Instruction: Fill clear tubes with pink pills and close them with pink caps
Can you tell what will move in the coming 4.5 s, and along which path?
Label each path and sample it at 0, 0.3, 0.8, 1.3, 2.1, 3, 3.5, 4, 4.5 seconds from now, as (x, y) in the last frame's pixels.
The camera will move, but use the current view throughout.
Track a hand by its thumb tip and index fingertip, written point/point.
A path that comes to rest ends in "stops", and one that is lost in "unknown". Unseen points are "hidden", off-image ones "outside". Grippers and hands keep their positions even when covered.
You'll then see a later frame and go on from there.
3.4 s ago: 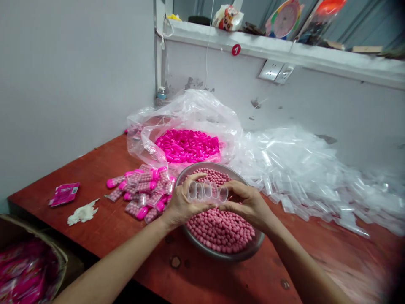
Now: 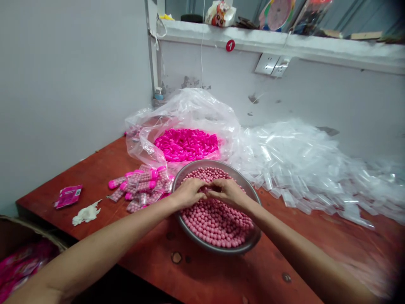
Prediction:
clear plastic tube: (206, 190) (209, 183) (207, 176) (199, 172) (191, 161) (189, 165) (198, 174) (197, 169) (204, 174)
pink cap: hidden hidden hidden hidden hidden (193, 159) (200, 161) (201, 165) (209, 173)
left hand: (205, 195)/(212, 190) (214, 186)/(211, 186) (207, 183)/(212, 178) (206, 180)/(209, 178) (198, 176)/(202, 174) (193, 168)/(196, 166) (200, 175)/(204, 170) (199, 179)/(208, 172) (209, 184)/(215, 185)
right hand: (209, 192)/(208, 191) (220, 172)/(215, 172) (219, 173)/(214, 170) (214, 174)/(209, 176) (197, 143)/(195, 144) (202, 169)/(203, 170) (210, 172)/(203, 167) (210, 178)/(203, 173) (213, 181)/(201, 164)

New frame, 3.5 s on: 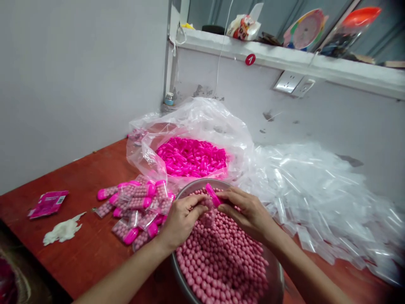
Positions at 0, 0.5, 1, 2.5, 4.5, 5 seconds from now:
clear plastic tube: (208, 212) (208, 209) (215, 216) hidden (134, 187) (134, 187)
pink cap: (213, 196) (214, 202) (223, 214) hidden (148, 181) (148, 181)
clear plastic tube: hidden hidden hidden hidden (206, 205) (200, 199)
left hand: (208, 205)/(212, 198) (206, 211)/(218, 202) (218, 220)/(225, 221) (153, 187)/(154, 176) (208, 204)/(213, 204) (200, 195)/(205, 192)
right hand: (222, 206)/(213, 196) (221, 212)/(212, 204) (224, 218)/(212, 194) (212, 217)/(212, 217) (199, 160)/(199, 162) (200, 168)/(205, 166)

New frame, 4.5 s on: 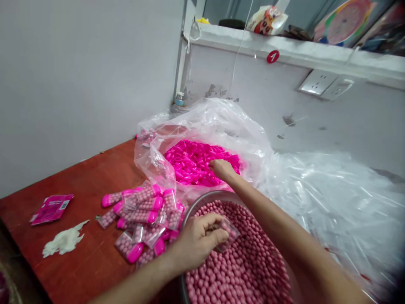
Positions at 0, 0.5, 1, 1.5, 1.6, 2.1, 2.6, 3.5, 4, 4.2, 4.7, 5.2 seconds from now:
clear plastic tube: (227, 233) (219, 223) (232, 242) (228, 247) (226, 255) (229, 254) (221, 239) (216, 225) hidden hidden hidden hidden
pink cap: hidden hidden (239, 217) (230, 236) (227, 243) (237, 249) (227, 225) (223, 212) hidden hidden hidden hidden
clear plastic tube: hidden hidden hidden hidden hidden hidden hidden hidden hidden (229, 241) (238, 253) (238, 253)
left hand: (230, 232)/(236, 231) (219, 218)/(225, 214) (231, 237)/(237, 230) (231, 251)/(239, 253) (229, 255)/(234, 261) (229, 250)/(236, 252) (224, 235)/(228, 228) (218, 223)/(219, 214) (180, 205)/(184, 190) (223, 239)/(230, 222) (236, 256)/(243, 254) (235, 256)/(243, 247)
right hand: (212, 168)/(211, 170) (214, 178)/(219, 176) (249, 229)/(244, 220) (243, 254)/(244, 257) (239, 258)/(243, 264) (241, 258)/(227, 229) (220, 245)/(228, 214) (221, 245)/(232, 203) (227, 238)/(230, 231) (234, 239)/(236, 228) (245, 265)/(239, 246) (245, 268)/(241, 254)

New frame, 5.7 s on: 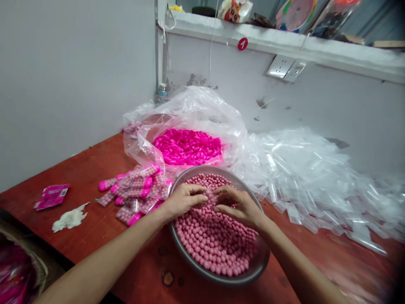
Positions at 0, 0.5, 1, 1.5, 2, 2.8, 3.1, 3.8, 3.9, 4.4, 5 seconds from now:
clear plastic tube: (211, 198) (204, 187) (197, 181) (198, 182) (199, 191) (209, 196) (207, 197) (202, 194) (204, 195) (208, 197) (204, 209)
pink cap: hidden hidden hidden (210, 217) (214, 224) (213, 184) (208, 186) (208, 181) (212, 186) (216, 187) (208, 203)
left hand: (209, 198)/(212, 195) (205, 190)/(211, 185) (198, 183)/(203, 179) (198, 179)/(201, 178) (201, 187)/(202, 182) (207, 198)/(214, 194) (208, 200)/(213, 199) (206, 191)/(210, 192) (206, 192)/(210, 192) (206, 199)/(213, 195) (200, 208)/(207, 213)
right hand: (218, 209)/(216, 196) (212, 150)/(211, 152) (204, 146)/(205, 149) (207, 183)/(199, 179) (222, 215)/(216, 216) (222, 195)/(217, 184) (217, 197)/(212, 188) (212, 197)/(205, 185) (215, 198)/(208, 189) (216, 199)/(218, 194) (211, 211)/(216, 212)

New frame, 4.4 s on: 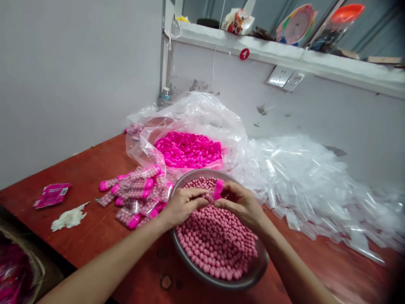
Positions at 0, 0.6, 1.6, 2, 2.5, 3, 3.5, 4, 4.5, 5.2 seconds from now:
clear plastic tube: (210, 198) (205, 211) (200, 198) (200, 196) (149, 179) (143, 172) stops
pink cap: (218, 189) (209, 205) (205, 187) (203, 186) (159, 176) (158, 170) stops
clear plastic tube: hidden hidden hidden hidden hidden (209, 191) (213, 203) (213, 204) (210, 201) (205, 191)
left hand: (208, 200)/(215, 197) (201, 210)/(208, 215) (203, 192)/(206, 191) (204, 194)/(205, 190) (155, 179)/(159, 173) (202, 194)/(207, 184) (210, 205)/(216, 205) (209, 204)/(216, 198) (207, 200)/(212, 202) (204, 192)/(206, 189)
right hand: (218, 201)/(220, 196) (212, 213)/(217, 214) (201, 204)/(207, 180) (199, 202)/(203, 179) (215, 194)/(216, 190) (214, 192)/(215, 189) (218, 210)/(215, 196) (215, 211)/(214, 203) (217, 208)/(215, 205) (209, 159)/(210, 162)

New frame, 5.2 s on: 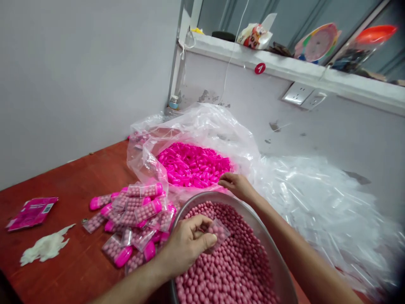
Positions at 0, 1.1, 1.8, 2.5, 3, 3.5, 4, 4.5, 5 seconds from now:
clear plastic tube: (217, 234) (207, 222) (215, 232) (210, 244) (219, 245) (211, 228) (174, 205) hidden hidden
pink cap: hidden hidden (222, 231) (213, 234) (227, 242) (216, 216) hidden hidden hidden
left hand: (218, 237)/(219, 229) (206, 223)/(212, 215) (213, 234)/(218, 222) (215, 244)/(221, 251) (219, 244)/(224, 241) (214, 230)/(216, 221) (179, 205)/(180, 191) (177, 210)/(182, 194) (223, 239)/(227, 227)
right hand: (220, 183)/(219, 185) (208, 186)/(210, 176) (231, 237)/(220, 216) (225, 248)/(219, 243) (227, 251)/(219, 222) (208, 238)/(218, 209) (227, 223)/(226, 205) (215, 224)/(217, 225) (231, 243)/(224, 226)

